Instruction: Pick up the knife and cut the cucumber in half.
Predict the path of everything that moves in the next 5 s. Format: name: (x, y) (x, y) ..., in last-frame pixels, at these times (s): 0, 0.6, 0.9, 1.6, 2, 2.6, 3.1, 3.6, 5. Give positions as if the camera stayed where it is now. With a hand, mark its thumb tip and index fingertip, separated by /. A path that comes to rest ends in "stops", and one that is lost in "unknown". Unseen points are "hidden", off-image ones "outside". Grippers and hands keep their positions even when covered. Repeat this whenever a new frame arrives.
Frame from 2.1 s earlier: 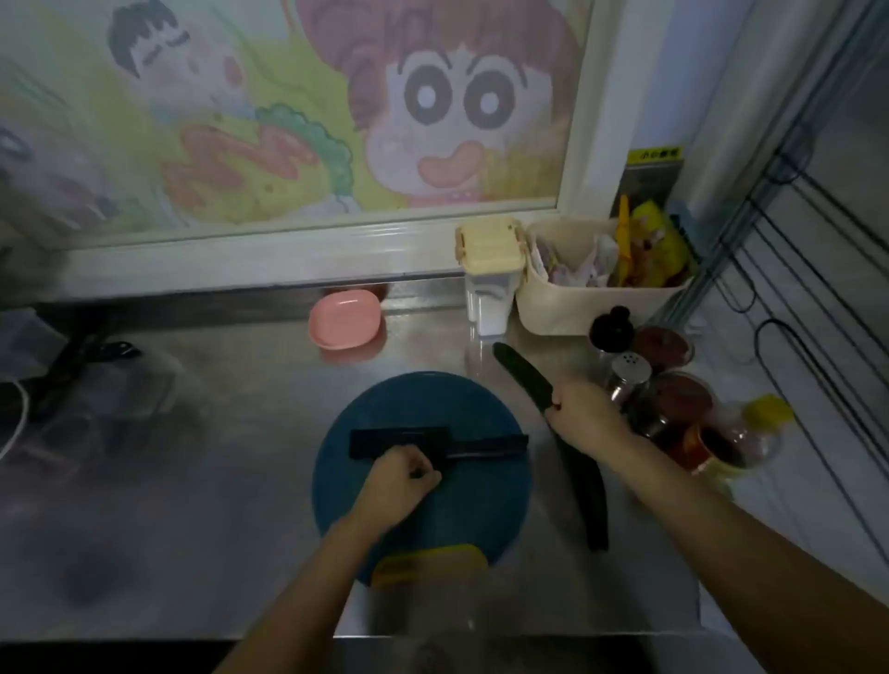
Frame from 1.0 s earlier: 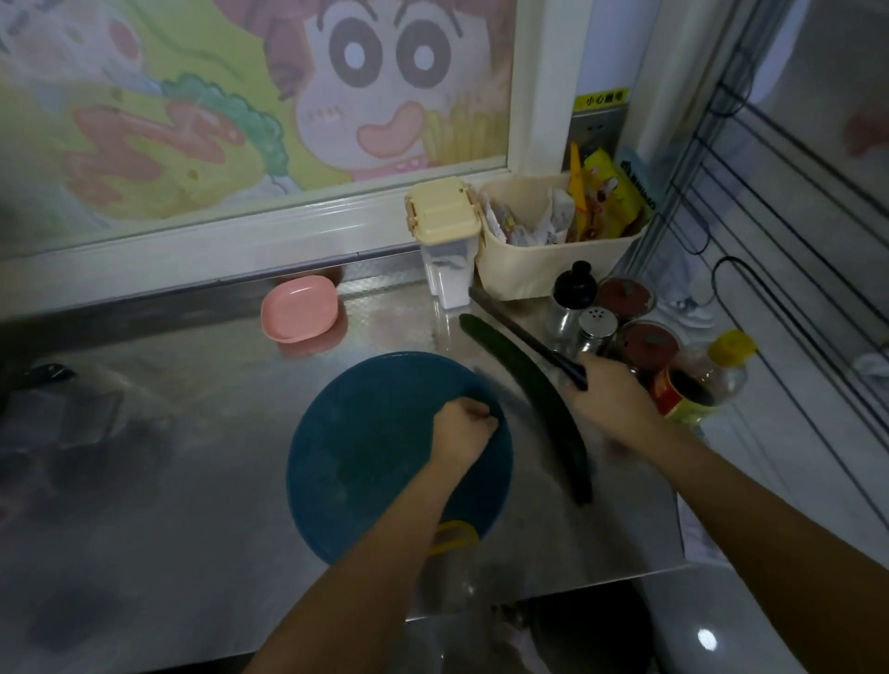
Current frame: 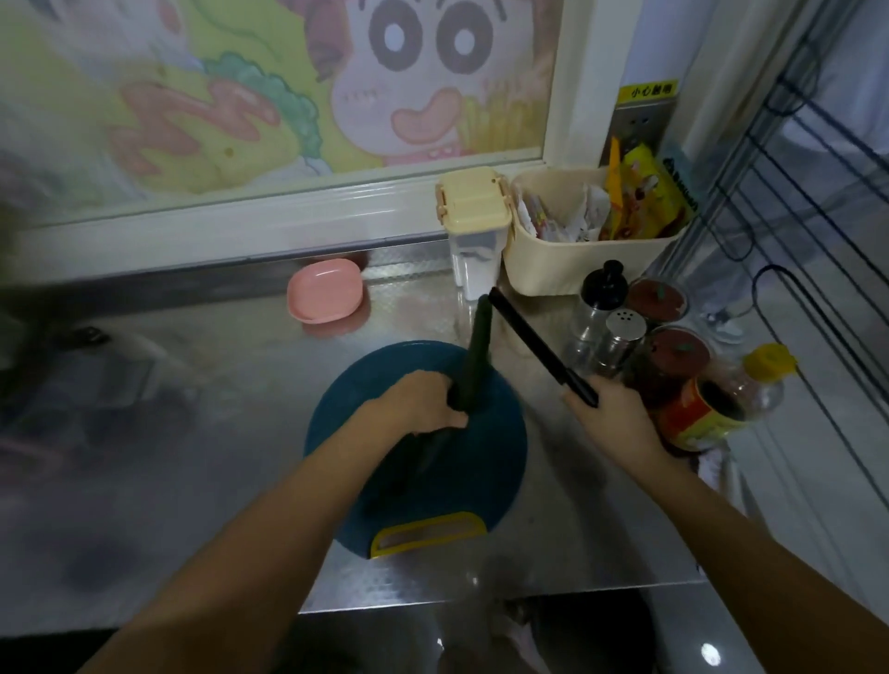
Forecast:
black kitchen knife: (550, 356) (515, 380) (501, 380) (509, 406) (517, 440) (532, 478) (530, 457) (528, 457) (537, 466)
long green cucumber: (456, 406) (381, 451) (380, 456) (394, 517) (396, 542) (395, 546) (396, 541) (393, 543) (403, 547)
round teal cutting board with yellow handle: (415, 449) (415, 449) (415, 449) (430, 502) (435, 525) stops
left hand: (467, 418)/(450, 408) (430, 457)/(424, 398) (460, 414)/(459, 374) (480, 501)/(436, 428) (481, 507)/(495, 457) (497, 480)/(501, 449) (498, 476)/(504, 444) (497, 482)/(506, 449) (509, 518)/(537, 489)
right hand: (560, 391)/(567, 395) (532, 412)/(539, 418) (515, 412)/(529, 425) (523, 433)/(539, 453) (533, 465)/(542, 487) (552, 515)/(559, 499) (553, 478)/(555, 509) (553, 475)/(552, 501) (555, 480)/(566, 518)

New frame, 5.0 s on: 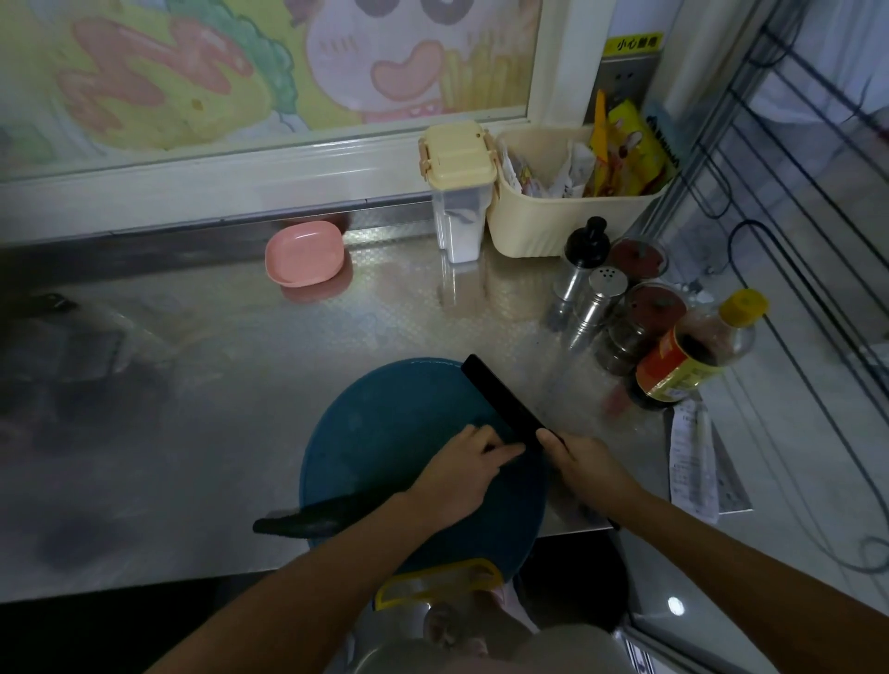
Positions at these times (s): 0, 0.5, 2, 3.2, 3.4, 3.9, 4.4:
black kitchen knife: (522, 417) (520, 419) (484, 427) (462, 409) (461, 409) (519, 336) (514, 396)
long green cucumber: (392, 497) (417, 447) (370, 459) (384, 447) (385, 448) (381, 453) (397, 419)
left hand: (495, 470)/(522, 441) (495, 484)/(518, 473) (448, 438)/(440, 393) (446, 411)/(433, 401) (447, 412)/(432, 402) (421, 431)/(407, 403) (459, 453)/(475, 420)
right hand: (540, 432)/(550, 466) (537, 441)/(553, 471) (495, 463)/(510, 486) (471, 432)/(490, 464) (471, 436)/(488, 466) (521, 342)/(532, 386) (531, 419)/(536, 432)

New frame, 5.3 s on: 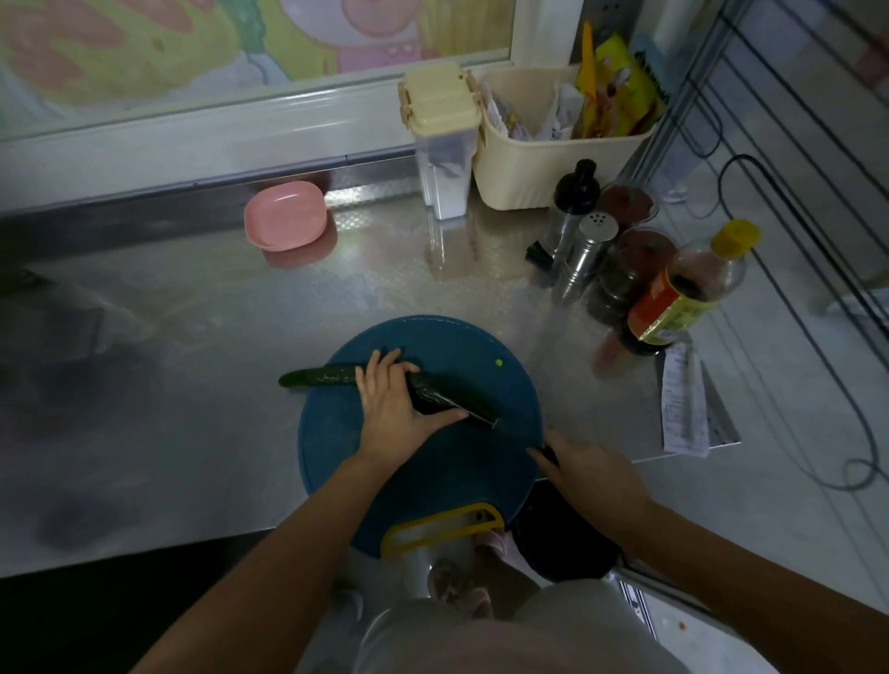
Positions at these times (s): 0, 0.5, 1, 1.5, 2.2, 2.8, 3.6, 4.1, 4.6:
right hand: (530, 441)/(548, 455) (552, 471)/(549, 446) (545, 461)/(551, 447) (535, 445)/(558, 451) (526, 428)/(545, 430) (524, 423)/(542, 425) (516, 420)/(532, 417) (514, 424)/(530, 425) (534, 426)/(548, 439)

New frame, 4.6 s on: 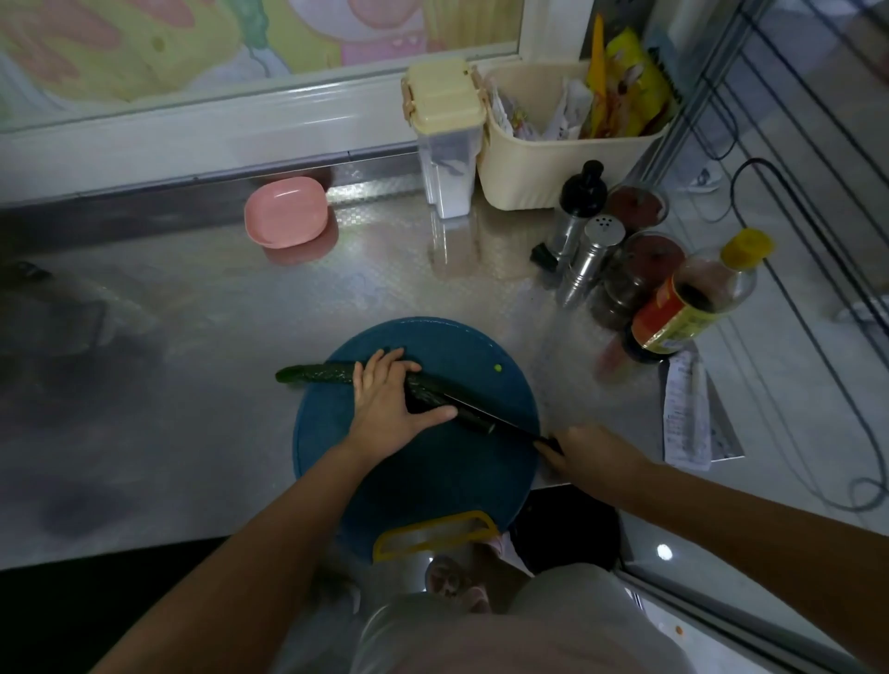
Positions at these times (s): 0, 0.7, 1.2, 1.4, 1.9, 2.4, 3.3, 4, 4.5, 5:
black kitchen knife: (500, 421) (533, 458) (500, 425) (496, 421) (481, 411) (480, 422) (471, 407) (459, 397) (455, 400) (461, 393)
long green cucumber: (389, 379) (390, 384) (423, 393) (422, 393) (423, 391) (425, 389) (422, 390) (419, 386) stops
left hand: (454, 409)/(419, 364) (366, 373)/(362, 404) (408, 383)/(410, 405) (411, 386)/(412, 407) (428, 394)/(417, 408) (420, 399)/(414, 409) (429, 397)/(416, 407) (428, 395)/(417, 405) (428, 398)/(416, 406) (397, 370)/(406, 401)
right hand: (531, 434)/(546, 446) (550, 468)/(558, 474) (515, 442)/(535, 449) (513, 439)/(534, 450) (541, 489)/(511, 415) (501, 427)/(530, 452) (484, 414)/(518, 437) (494, 410)/(507, 420) (477, 417)/(494, 406) (507, 404)/(466, 379)

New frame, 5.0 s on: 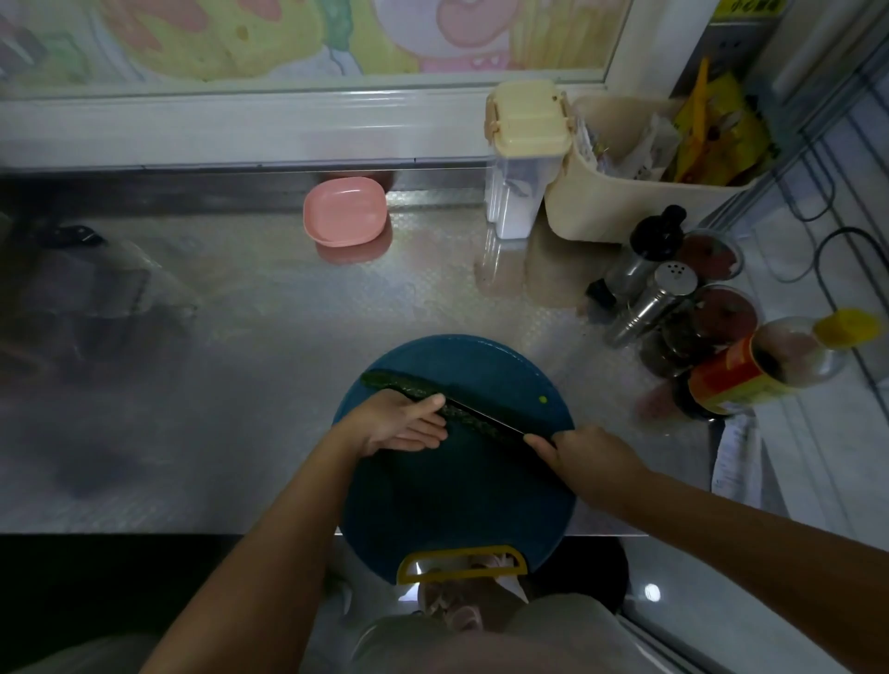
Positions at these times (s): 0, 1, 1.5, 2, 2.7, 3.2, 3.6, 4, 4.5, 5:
black kitchen knife: (506, 425) (569, 462) (576, 484) (581, 503) (587, 465) (578, 483) (547, 468) (526, 460) (467, 419) (444, 398)
long green cucumber: (461, 410) (475, 418) (477, 417) (475, 418) (476, 422) (472, 424) (477, 424) (471, 425) (460, 423) (459, 424)
left hand: (446, 393)/(447, 424) (428, 381)/(433, 415) (421, 373)/(411, 394) (419, 376)/(408, 393) (421, 382)/(407, 398) (418, 384)/(406, 402) (428, 377)/(412, 392) (418, 376)/(412, 402) (418, 406)/(413, 407) (429, 396)/(417, 402)
right hand: (554, 444)/(512, 411) (640, 499)/(586, 457) (607, 514)/(628, 529) (638, 546)/(624, 554) (685, 577)/(637, 490) (675, 611)/(630, 524) (596, 503)/(576, 457) (577, 549)/(570, 485) (489, 434)/(517, 470) (466, 417)/(494, 451)

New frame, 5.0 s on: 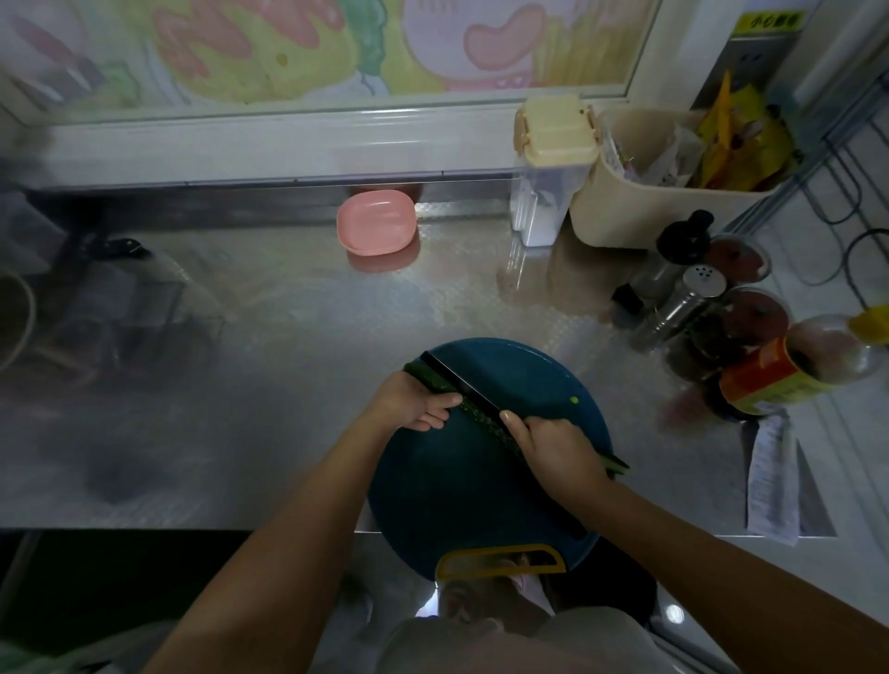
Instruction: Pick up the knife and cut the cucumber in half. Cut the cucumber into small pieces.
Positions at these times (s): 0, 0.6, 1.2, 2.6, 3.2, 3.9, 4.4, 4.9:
black kitchen knife: (481, 397) (473, 397) (466, 390) (449, 387) (465, 400) (475, 408) (473, 383) (618, 428)
long green cucumber: (493, 424) (495, 425) (494, 429) (491, 428) (501, 431) (503, 447) (503, 448) (494, 452)
left hand: (463, 397)/(451, 403) (465, 399)/(454, 401) (462, 400)/(452, 399) (459, 399)/(449, 394) (460, 399)/(458, 399) (453, 406)/(460, 416) (459, 401)/(466, 409) (439, 427)/(435, 449)
right hand: (503, 415)/(530, 450) (501, 433)/(523, 429) (483, 405)/(513, 442) (505, 421)/(475, 381) (485, 412)/(512, 438) (489, 413)/(522, 453) (493, 382)/(523, 439) (633, 427)/(647, 494)

